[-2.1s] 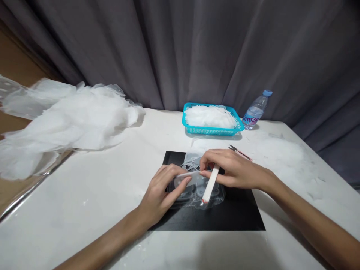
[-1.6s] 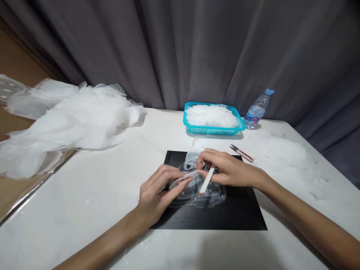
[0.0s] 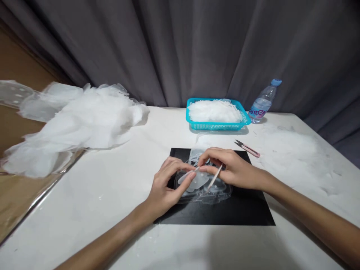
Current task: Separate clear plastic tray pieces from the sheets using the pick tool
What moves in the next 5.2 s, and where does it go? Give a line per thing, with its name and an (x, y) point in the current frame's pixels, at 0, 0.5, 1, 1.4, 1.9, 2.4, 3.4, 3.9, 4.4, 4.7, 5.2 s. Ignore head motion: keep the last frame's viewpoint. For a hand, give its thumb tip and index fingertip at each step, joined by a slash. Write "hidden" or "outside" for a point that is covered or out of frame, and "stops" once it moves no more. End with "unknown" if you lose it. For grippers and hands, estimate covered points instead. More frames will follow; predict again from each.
white pick tool: (216, 176) (210, 181) (210, 187) (211, 189) (213, 185) (217, 198) (251, 112) (268, 135) (255, 192) stops
clear plastic sheet with cut-outs: (204, 186) (204, 186) (204, 186) (204, 186) (204, 186) (204, 186) (202, 168) (206, 163) stops
clear plastic tray piece: (193, 178) (190, 171) (189, 171) (188, 172) (188, 173) (186, 173) (245, 92) hidden hidden hidden hidden
left hand: (192, 174)/(194, 172) (187, 165)/(185, 167) (187, 165)/(184, 167) (191, 169)/(191, 167) (190, 166)/(189, 166) (192, 162)/(189, 165) (204, 196)/(211, 183) (207, 220)/(219, 189) (210, 221)/(222, 190) (210, 219)/(223, 190) (215, 219)/(224, 191)
right hand: (201, 170)/(200, 169) (198, 176)/(198, 172) (200, 170)/(197, 164) (202, 169)/(199, 167) (199, 168)/(197, 165) (201, 172)/(192, 168) (247, 100)/(245, 104) (255, 120)/(240, 129) (230, 189)/(225, 187) (232, 192)/(227, 192) (231, 193)/(225, 192)

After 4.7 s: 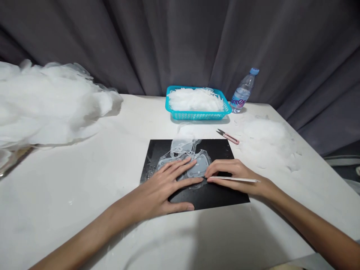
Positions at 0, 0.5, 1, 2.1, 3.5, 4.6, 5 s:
white pick tool: (233, 179) (232, 179) (232, 185) (233, 186) (232, 218) (216, 192) (215, 192)
clear plastic tray piece: (197, 167) (197, 167) (197, 167) (197, 167) (188, 177) (178, 172) (180, 173)
left hand: (191, 210)/(203, 180) (195, 209)/(204, 181) (194, 208)/(204, 182) (192, 206)/(203, 182) (187, 167)/(187, 169) (190, 173)/(180, 171) (195, 180)/(186, 171)
right hand: (211, 181)/(207, 182) (210, 182)/(205, 182) (210, 181)/(205, 186) (211, 185)/(206, 184) (201, 202)/(187, 195) (192, 180)/(192, 181) (199, 174)/(201, 179)

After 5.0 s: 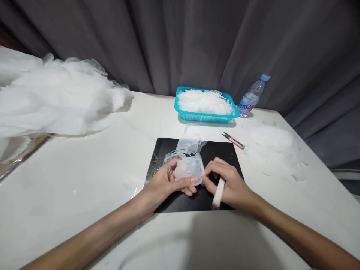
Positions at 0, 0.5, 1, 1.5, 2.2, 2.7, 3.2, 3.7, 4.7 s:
white pick tool: (219, 193) (229, 177) (227, 173) (203, 169) (208, 165) (209, 167) (204, 168) (222, 170) hidden
clear plastic tray piece: (188, 171) (191, 171) (186, 181) (185, 186) (183, 172) (182, 179) (184, 176) (186, 172) hidden
left hand: (202, 179)/(192, 170) (198, 177)/(197, 171) (191, 167)/(183, 179) (189, 180)/(188, 189) (181, 165)/(179, 171) (192, 173)/(188, 174) (188, 182)/(195, 182) (188, 169)/(189, 172) (176, 183)/(181, 181)
right hand: (205, 173)/(206, 179) (213, 177)/(209, 173) (205, 160)/(211, 168) (187, 165)/(192, 169) (197, 164)/(193, 165) (195, 167)/(194, 172) (199, 157)/(200, 162) (206, 170)/(199, 162) (226, 99)/(216, 113)

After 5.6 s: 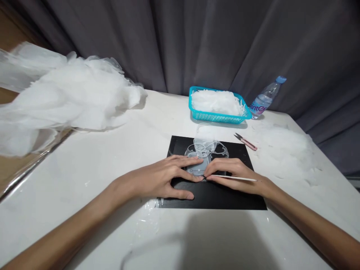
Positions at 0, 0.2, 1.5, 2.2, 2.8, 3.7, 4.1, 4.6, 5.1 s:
white pick tool: (232, 178) (230, 180) (241, 176) (231, 194) (224, 189) (236, 197) (238, 180) (224, 167) (227, 149)
clear plastic tray piece: (196, 165) (196, 165) (196, 165) (196, 165) (198, 159) (197, 164) (194, 174) (200, 179) (195, 164)
left hand: (192, 200)/(204, 180) (191, 200)/(204, 180) (181, 190)/(203, 182) (189, 193)/(201, 185) (204, 166)/(200, 173) (194, 150)/(193, 167) (198, 169)/(194, 169) (201, 173)/(201, 178) (193, 154)/(189, 162)
right hand: (211, 179)/(206, 181) (211, 180)/(205, 182) (219, 179)/(213, 180) (207, 181)/(200, 176) (205, 171)/(202, 166) (209, 181)/(200, 176) (219, 154)/(206, 161) (203, 164)/(205, 168) (216, 143)/(218, 140)

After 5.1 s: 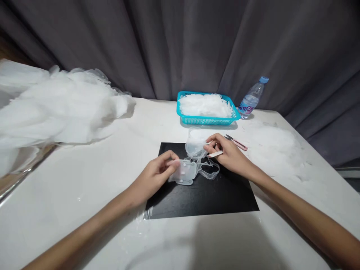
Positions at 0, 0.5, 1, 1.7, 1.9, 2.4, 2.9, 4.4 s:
white pick tool: (216, 154) (210, 177) (211, 178) (212, 162) (222, 150) (223, 154) hidden (218, 143)
clear plastic sheet with cut-outs: (201, 158) (196, 156) (197, 155) (198, 162) (209, 153) (212, 149) hidden hidden
clear plastic tray piece: (183, 172) (183, 182) (183, 182) (210, 205) (190, 182) (184, 176) (181, 171) hidden
left hand: (181, 162)/(178, 170) (194, 178)/(181, 173) (194, 175)/(191, 179) (200, 208)/(210, 210) (193, 183)/(197, 184) (187, 166)/(187, 170) (183, 158)/(182, 163) (87, 116)/(77, 118)
right hand: (204, 148)/(206, 145) (195, 174)/(194, 174) (195, 172)/(199, 174) (211, 153)/(209, 154) (218, 145)/(216, 142) (217, 146)/(216, 150) unknown

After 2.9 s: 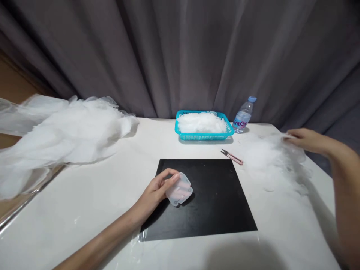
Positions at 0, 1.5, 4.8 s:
white pick tool: hidden (217, 158) (208, 169)
left hand: (181, 175)/(181, 180) (100, 139)/(90, 141) (133, 157)/(117, 159)

